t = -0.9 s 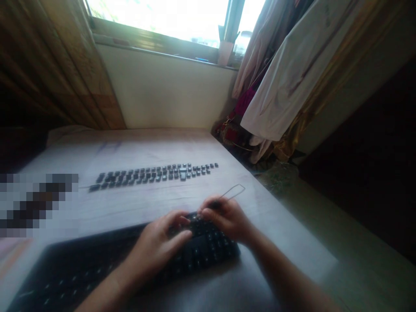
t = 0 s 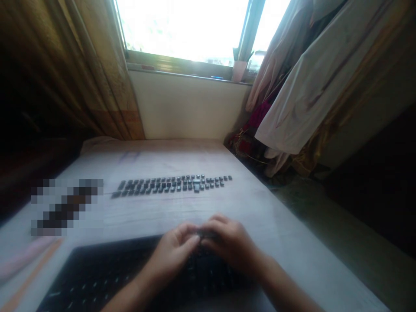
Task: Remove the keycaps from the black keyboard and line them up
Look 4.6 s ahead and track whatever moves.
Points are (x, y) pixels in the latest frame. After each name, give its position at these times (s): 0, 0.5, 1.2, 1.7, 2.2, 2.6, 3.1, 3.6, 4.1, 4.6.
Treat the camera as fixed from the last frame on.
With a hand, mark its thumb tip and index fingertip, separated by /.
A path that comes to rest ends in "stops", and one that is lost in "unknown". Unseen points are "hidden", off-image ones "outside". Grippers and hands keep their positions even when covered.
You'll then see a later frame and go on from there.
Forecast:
wire keycap puller: (209, 231) (236, 182) (233, 180) (237, 180) (261, 214) (259, 232) (257, 236) (256, 235) (255, 240) (266, 226)
small black keycap: (199, 234) (231, 183) stops
left hand: (203, 237)/(203, 236) (186, 227)/(189, 218) (180, 223)/(183, 220) (181, 222)/(181, 219) (185, 231)/(185, 229) (185, 232)/(185, 228) (185, 232)/(185, 228) (186, 233)/(186, 230) stops
right hand: (204, 239)/(199, 233) (231, 186)/(229, 183) (225, 183)/(226, 179) (229, 180)/(230, 179) (257, 206)/(251, 220) (247, 241)/(247, 240) (246, 245)/(244, 248) (246, 242)/(243, 245) (244, 243)/(244, 246) (253, 226)/(252, 230)

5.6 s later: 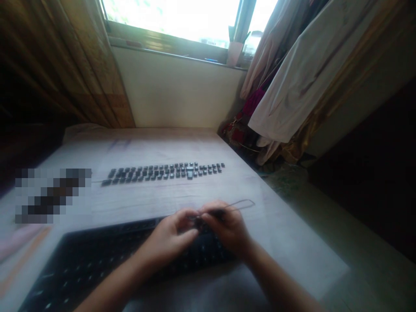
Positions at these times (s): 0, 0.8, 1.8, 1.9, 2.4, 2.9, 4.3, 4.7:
wire keycap puller: (217, 212) (207, 214) (229, 196) (231, 196) (244, 188) (244, 190) (236, 191) (236, 191)
long black keycap: (197, 222) (196, 219) (220, 198) (223, 197) (238, 185) (238, 187) (230, 187) (230, 187)
left hand: (197, 233)/(201, 219) (197, 231)/(197, 222) (184, 236)/(193, 243) (185, 236)/(194, 241) (181, 233)/(200, 235) (192, 231)/(196, 241) unknown
right hand: (203, 215)/(201, 216) (199, 226)/(197, 212) (222, 202)/(218, 200) (225, 202)/(221, 199) (245, 188)/(234, 193) (243, 189)/(235, 195) (236, 190)/(229, 195) (235, 191)/(228, 194)

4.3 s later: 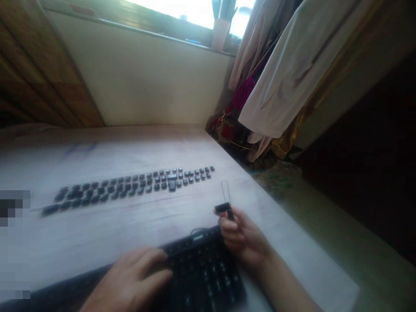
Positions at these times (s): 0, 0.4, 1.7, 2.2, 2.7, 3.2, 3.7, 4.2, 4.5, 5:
wire keycap puller: (229, 211) (230, 211) (221, 175) (219, 175) (223, 174) (230, 204) (198, 263) (197, 261) (212, 243) (206, 262)
long black keycap: (222, 208) (223, 208) (216, 174) stops
right hand: (230, 209)/(221, 215) (229, 210)/(220, 215) (218, 179)/(214, 172) (218, 177)/(212, 170) (220, 178)/(215, 170) (224, 198)/(215, 215) (181, 277)/(178, 280) (185, 274)/(181, 278) (201, 251)/(196, 256) (195, 274)/(188, 277)

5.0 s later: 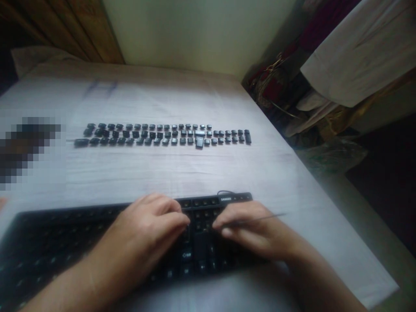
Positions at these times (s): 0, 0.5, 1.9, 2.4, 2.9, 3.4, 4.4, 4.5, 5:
wire keycap puller: (235, 224) (232, 220) (236, 211) (252, 207) (279, 201) (282, 188) (278, 186) (279, 185) (299, 183)
left hand: (181, 223)/(189, 227) (189, 231)/(201, 233) (196, 224)/(206, 224) (203, 219)/(200, 228) (201, 216)/(198, 225) (202, 215)/(199, 223) (201, 220)/(200, 227) (201, 219)/(199, 227) (218, 223)/(211, 231)
right hand: (222, 230)/(215, 232) (220, 228)/(211, 230) (226, 215)/(217, 212) (237, 210)/(228, 207) (263, 204)/(252, 198) (268, 190)/(256, 184) (265, 188)/(255, 183) (266, 187)/(256, 182) (285, 182)/(276, 187)

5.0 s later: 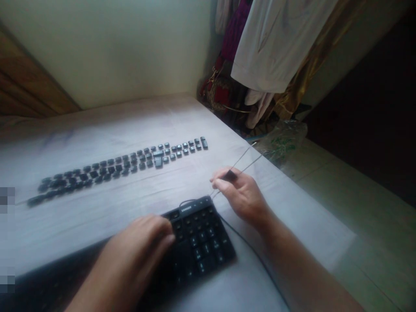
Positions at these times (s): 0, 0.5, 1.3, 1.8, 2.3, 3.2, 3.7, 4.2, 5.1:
black keyboard: (120, 272) (120, 272) (120, 272) (120, 272) (120, 272) (120, 272) (100, 286) (140, 266) (107, 307)
wire keycap puller: (229, 177) (213, 203) (221, 190) (243, 181) (247, 167) (261, 207) (233, 219) (236, 216) outside
left hand: (171, 238)/(170, 247) (192, 227)/(186, 230) (181, 225)/(178, 224) unknown
right hand: (217, 180)/(214, 187) (199, 215)/(193, 216) (211, 198)/(210, 203) (238, 186)/(239, 187) (234, 163)/(234, 175) (235, 215)/(238, 201) (217, 217)/(223, 214) (217, 215)/(225, 210) outside

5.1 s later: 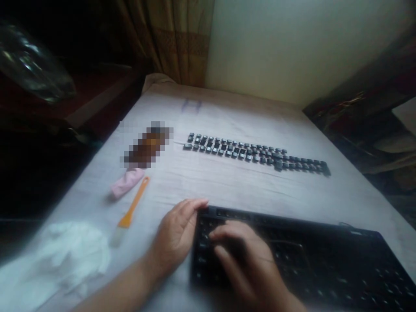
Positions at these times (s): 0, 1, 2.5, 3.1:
wire keycap puller: (235, 244) (224, 252) (231, 255) (242, 253)
right hand: (222, 247)/(216, 241) (213, 248)/(208, 247) (217, 249)/(212, 246) (224, 247)/(220, 242)

